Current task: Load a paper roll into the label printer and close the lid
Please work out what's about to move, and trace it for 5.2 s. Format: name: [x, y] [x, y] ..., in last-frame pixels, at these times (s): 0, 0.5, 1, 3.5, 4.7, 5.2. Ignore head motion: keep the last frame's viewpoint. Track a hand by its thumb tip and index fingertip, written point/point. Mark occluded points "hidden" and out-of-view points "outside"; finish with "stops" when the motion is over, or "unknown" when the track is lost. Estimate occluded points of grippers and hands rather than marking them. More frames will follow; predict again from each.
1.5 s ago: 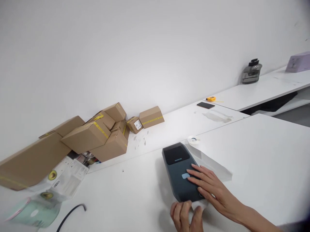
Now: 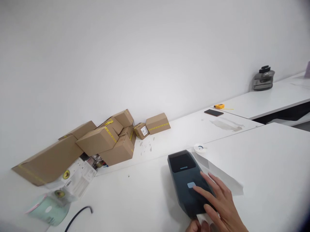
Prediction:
dark teal label printer with hinged lid: [189, 183] [188, 185] [187, 174] [184, 168] [186, 172] [182, 168]
large white paper roll: [201, 150] [201, 150] [201, 150] [201, 150] [187, 158] [184, 172]
small white paper roll with black core: hidden hidden [187, 178] [234, 169] [216, 164] [216, 164]
right hand: [206, 205]/[197, 189] [203, 195]/[194, 182] [191, 153]/[186, 141] [237, 169]/[235, 165] [196, 166]/[182, 157] [188, 183]/[180, 172]

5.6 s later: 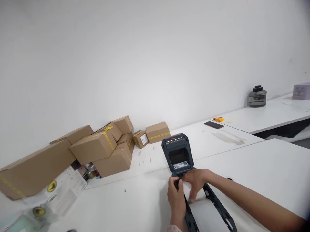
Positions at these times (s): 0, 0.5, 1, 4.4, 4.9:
dark teal label printer with hinged lid: [190, 184] [190, 183] [201, 193] [202, 196] [193, 186]
left hand: [179, 181]/[179, 181] [182, 181]/[179, 180] [172, 200]/[163, 195] [174, 206]/[166, 195] [179, 181]/[173, 174]
right hand: [196, 206]/[182, 187] [179, 129]/[174, 130] [207, 172]/[194, 166] [229, 212]/[214, 185] [181, 136]/[178, 133]

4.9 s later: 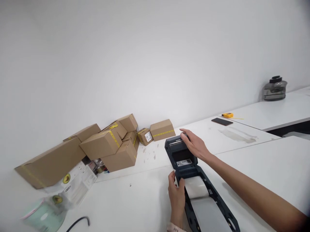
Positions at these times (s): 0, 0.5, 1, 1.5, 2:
large white paper roll: [196, 188] [196, 188] [193, 188] [218, 165] [208, 165]
right hand: [182, 135]/[179, 131] [190, 161]/[186, 158] [199, 200]/[181, 180] [230, 174]/[201, 159] [215, 174]/[200, 160]

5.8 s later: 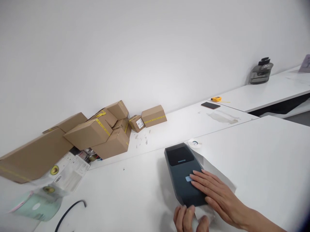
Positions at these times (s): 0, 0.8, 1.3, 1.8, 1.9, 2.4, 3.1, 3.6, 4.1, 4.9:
dark teal label printer with hinged lid: [186, 175] [187, 177] [187, 176] [186, 174] [186, 174] [186, 174] [186, 174] [186, 174] [186, 164] [182, 159]
right hand: [205, 198]/[192, 182] [217, 197]/[198, 181] [210, 199]/[196, 183] [202, 196]/[190, 182] [201, 197]/[190, 183] [203, 200]/[193, 185] unknown

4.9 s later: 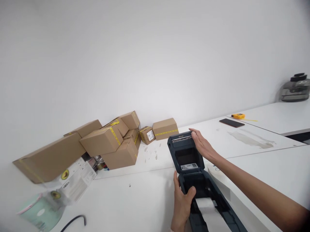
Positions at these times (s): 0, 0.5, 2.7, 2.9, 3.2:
small white paper roll with black core: [204, 204] [204, 204] hidden [254, 204] [254, 204]
left hand: [193, 186]/[176, 171] [193, 186]/[176, 171] [187, 183]/[179, 173] [187, 183]/[179, 174] [187, 184]/[182, 174]
right hand: [193, 132]/[189, 130] [207, 146]/[204, 140] unknown

